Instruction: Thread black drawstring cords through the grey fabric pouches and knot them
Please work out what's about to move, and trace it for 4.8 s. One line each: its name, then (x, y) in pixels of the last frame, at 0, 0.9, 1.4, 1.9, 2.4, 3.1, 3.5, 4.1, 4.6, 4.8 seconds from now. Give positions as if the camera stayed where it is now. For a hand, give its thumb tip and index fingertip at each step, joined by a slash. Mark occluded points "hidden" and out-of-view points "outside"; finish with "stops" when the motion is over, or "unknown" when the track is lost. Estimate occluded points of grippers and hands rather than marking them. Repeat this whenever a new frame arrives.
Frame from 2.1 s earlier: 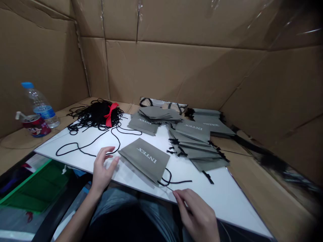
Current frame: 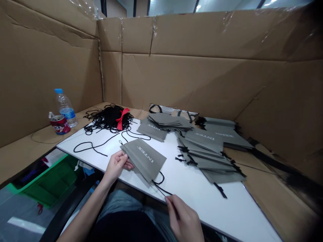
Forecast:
grey INTEX fabric pouch: (144, 159) (150, 165) stops
long metal threading needle: (161, 192) (188, 200) (191, 200) (191, 197) (192, 197) (191, 197) (192, 197) (191, 197) stops
black drawstring cord: (160, 184) (170, 192) (171, 194) (171, 194) (170, 195) (166, 193) (164, 194) (165, 195) (161, 193) (161, 193)
left hand: (131, 154)/(131, 158) (125, 163)/(131, 162) (126, 163)/(129, 167) (128, 168)/(126, 168) (127, 167)/(126, 169) (129, 157)/(128, 158) (132, 159)/(129, 159) (128, 161)/(128, 165) (129, 155)/(130, 158) (128, 154)/(130, 157)
right hand: (168, 200)/(166, 205) (187, 200)/(188, 205) (190, 200)/(191, 206) (191, 198)/(193, 204) (192, 198)/(192, 203) (191, 198)/(192, 204) (192, 198)/(191, 201) stops

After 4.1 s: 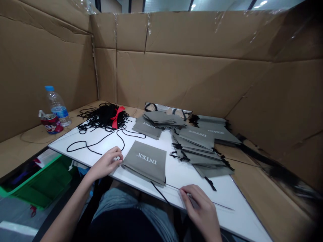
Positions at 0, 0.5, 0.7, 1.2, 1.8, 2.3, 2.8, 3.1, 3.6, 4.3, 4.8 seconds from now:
grey INTEX fabric pouch: (145, 162) (145, 161) (145, 161) (145, 161) (144, 161) (143, 162) (146, 161) (147, 157) (150, 158) (152, 156) (150, 152)
long metal threading needle: (183, 191) (182, 190) (182, 190) (182, 190) (181, 190) (180, 191) (181, 190) (182, 189) (183, 189) (188, 188) (177, 182)
black drawstring cord: (158, 190) (155, 188) (155, 188) (157, 190) (154, 192) (154, 193) (154, 191) (154, 190) (151, 185) (154, 182) (163, 174)
left hand: (122, 159)/(123, 163) (124, 153)/(125, 156) (123, 152)/(124, 155) (123, 157)/(121, 163) (119, 151)/(119, 155) (123, 159)/(125, 161) (124, 154)/(127, 155) (126, 147)/(126, 154) (113, 138)/(112, 149) (137, 166)/(138, 150) (172, 178)/(169, 189)
right hand: (182, 191)/(182, 194) (182, 191)/(181, 194) (183, 192)/(182, 194) (182, 191)/(181, 194) (182, 191)/(181, 195) (180, 191)/(179, 195) (179, 190)/(180, 194) (178, 188)/(180, 194) (181, 187)/(183, 195) (185, 185)/(186, 193) (178, 186)/(175, 185)

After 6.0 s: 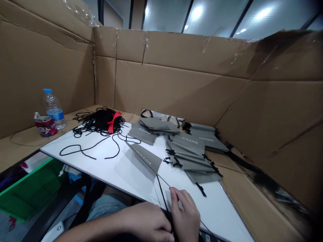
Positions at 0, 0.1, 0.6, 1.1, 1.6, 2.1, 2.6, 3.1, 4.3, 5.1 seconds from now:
grey INTEX fabric pouch: (146, 159) (146, 159) (149, 158) (149, 158) (146, 160) (142, 162) (141, 162) (140, 163) (139, 164) (137, 165)
long metal threading needle: (171, 188) (171, 188) (175, 188) (172, 186) (172, 189) (168, 190) (166, 191) stops
black drawstring cord: (163, 192) (162, 192) (154, 196) stops
black drawstring cord: (78, 150) (78, 150) (78, 150) (76, 150) (95, 158) (99, 158) (101, 158) (104, 157) (109, 159) (108, 162)
left hand: outside outside (134, 185)/(137, 187) (90, 155)/(92, 157) (115, 149)/(116, 144) (118, 151)/(118, 150) (118, 152)/(119, 148) (111, 145)/(110, 147) (115, 150)/(117, 148) (117, 153)/(119, 153)

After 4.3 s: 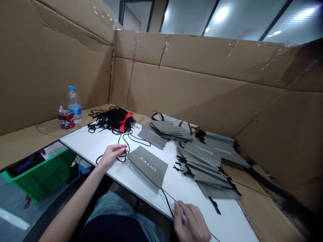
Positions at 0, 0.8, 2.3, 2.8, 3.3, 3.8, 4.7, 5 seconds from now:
grey INTEX fabric pouch: (149, 166) (147, 167) (147, 172) (149, 171) (148, 173) (148, 174) (151, 173) (150, 172)
long metal threading needle: (176, 200) (176, 201) (191, 208) (193, 210) stops
black drawstring cord: (120, 157) (120, 160) (122, 166) (124, 164) (123, 168) (124, 168) (127, 168) (127, 169)
left hand: (126, 149)/(127, 147) (128, 152)/(130, 152) (131, 163)/(136, 161) (131, 160)/(136, 158) (132, 164)/(132, 167) (130, 167)/(132, 168) (126, 169)/(135, 166) (130, 171)/(134, 169)
right hand: (176, 202)/(177, 205) (178, 203)/(177, 205) (193, 214)/(191, 211) (195, 214)/(194, 213) stops

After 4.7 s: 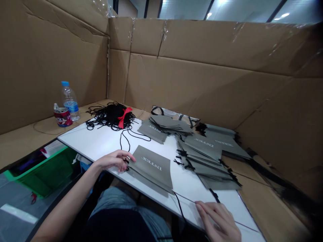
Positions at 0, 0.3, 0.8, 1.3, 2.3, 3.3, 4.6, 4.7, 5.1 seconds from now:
grey INTEX fabric pouch: (151, 168) (151, 167) (150, 167) (151, 167) (154, 166) (152, 165) (149, 159) stops
long metal threading needle: (196, 203) (195, 202) (193, 202) (194, 204) (199, 203) (198, 205) (181, 197) (181, 197) (170, 193)
black drawstring cord: (126, 165) (127, 166) (125, 164) (125, 163) (128, 157) (127, 152) stops
left hand: (127, 165)/(135, 162) (130, 167)/(135, 164) (128, 168)/(134, 163) (128, 167)/(133, 164) (131, 156)/(133, 154) (132, 148)/(129, 155) (131, 137)/(125, 144) (130, 137)/(125, 143) (133, 134)/(128, 138)
right hand: (197, 207)/(196, 205) (197, 208)/(196, 205) (196, 208)/(194, 205) (196, 207)/(195, 207) (201, 206)/(201, 205) (200, 205)/(201, 205) (186, 200)/(186, 197) (185, 200)/(184, 198) (176, 199)/(173, 197)

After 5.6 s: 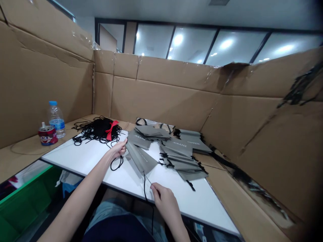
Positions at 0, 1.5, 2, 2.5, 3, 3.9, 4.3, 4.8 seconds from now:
long metal threading needle: (151, 184) (157, 187) (151, 188) stops
left hand: (129, 138)/(123, 144) (130, 141)/(125, 147) (129, 143)/(130, 142) (132, 144)/(129, 149) (130, 144)/(129, 146) (130, 143)/(128, 145) (130, 143)/(130, 144) (128, 143)/(128, 143)
right hand: (153, 185)/(151, 194) (160, 192)/(157, 189) (154, 194)/(151, 193) (154, 191)/(153, 203) (152, 189)/(151, 199) (151, 189)/(152, 204) (152, 190)/(151, 201) (152, 191)/(150, 199)

